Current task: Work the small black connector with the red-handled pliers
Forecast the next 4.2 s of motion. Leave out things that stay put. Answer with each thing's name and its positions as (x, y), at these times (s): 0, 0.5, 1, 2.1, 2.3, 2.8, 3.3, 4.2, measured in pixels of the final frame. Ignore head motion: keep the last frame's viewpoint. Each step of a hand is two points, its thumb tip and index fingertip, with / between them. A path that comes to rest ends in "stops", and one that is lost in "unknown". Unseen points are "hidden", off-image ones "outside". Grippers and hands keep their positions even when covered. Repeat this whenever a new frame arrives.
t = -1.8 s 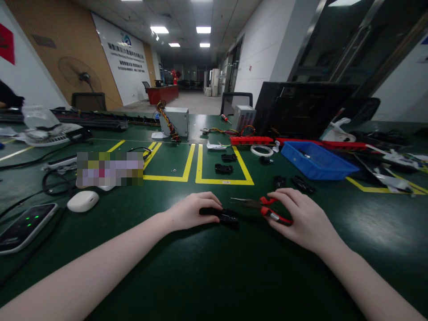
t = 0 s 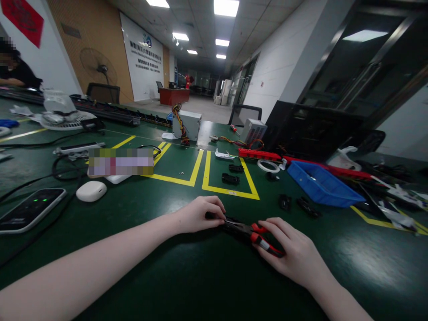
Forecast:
left hand: (222, 224)/(225, 223) (223, 225)/(227, 224) (224, 231)/(227, 224) (225, 237)/(234, 220) (226, 237)/(233, 221) (229, 240)/(222, 220) (225, 235)/(240, 224) (230, 242)/(225, 226)

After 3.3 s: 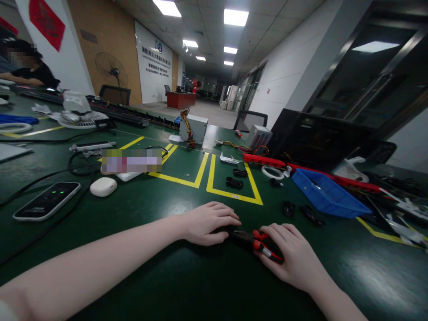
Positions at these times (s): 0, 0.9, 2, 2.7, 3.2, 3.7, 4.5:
left hand: (228, 237)/(243, 227) (232, 244)/(228, 228) (234, 251)/(234, 231) (235, 253)/(234, 234) stops
right hand: (262, 250)/(259, 231) (268, 243)/(259, 225) stops

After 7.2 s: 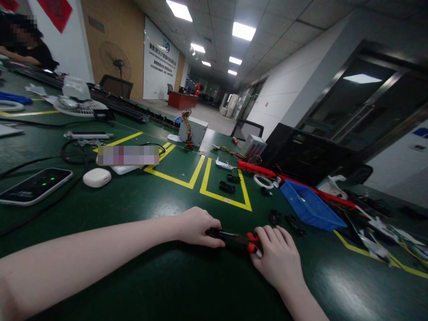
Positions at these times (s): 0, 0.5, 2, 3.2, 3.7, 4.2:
left hand: (223, 248)/(218, 234) (222, 247)/(218, 233) (221, 246)/(224, 226) (223, 248)/(232, 228) (222, 245)/(232, 234) (221, 246)/(233, 227)
right hand: (256, 245)/(254, 232) (259, 244)/(255, 227) (263, 243)/(255, 228) (257, 246)/(251, 234) (249, 245)/(246, 240) (251, 248)/(245, 240)

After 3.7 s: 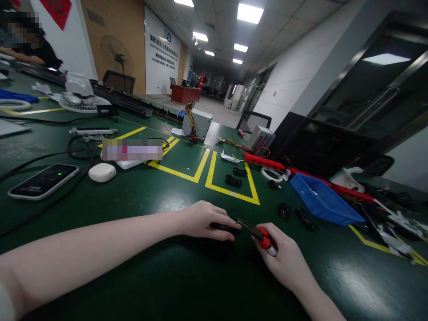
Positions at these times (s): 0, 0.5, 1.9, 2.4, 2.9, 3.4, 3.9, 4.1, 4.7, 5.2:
left hand: (230, 241)/(240, 230) (229, 241)/(241, 222) (230, 242)/(234, 228) (230, 243)/(234, 229) (231, 238)/(237, 226) (231, 238)/(236, 220) (231, 240)/(238, 226) (231, 239)/(238, 225) stops
right hand: (258, 241)/(255, 235) (260, 244)/(254, 235) (261, 243)/(256, 231) (262, 244)/(256, 230) (267, 238)/(262, 221) (266, 238)/(262, 220) (264, 240)/(260, 229) (262, 240)/(258, 229) (263, 241)/(258, 226) (259, 240)/(255, 229)

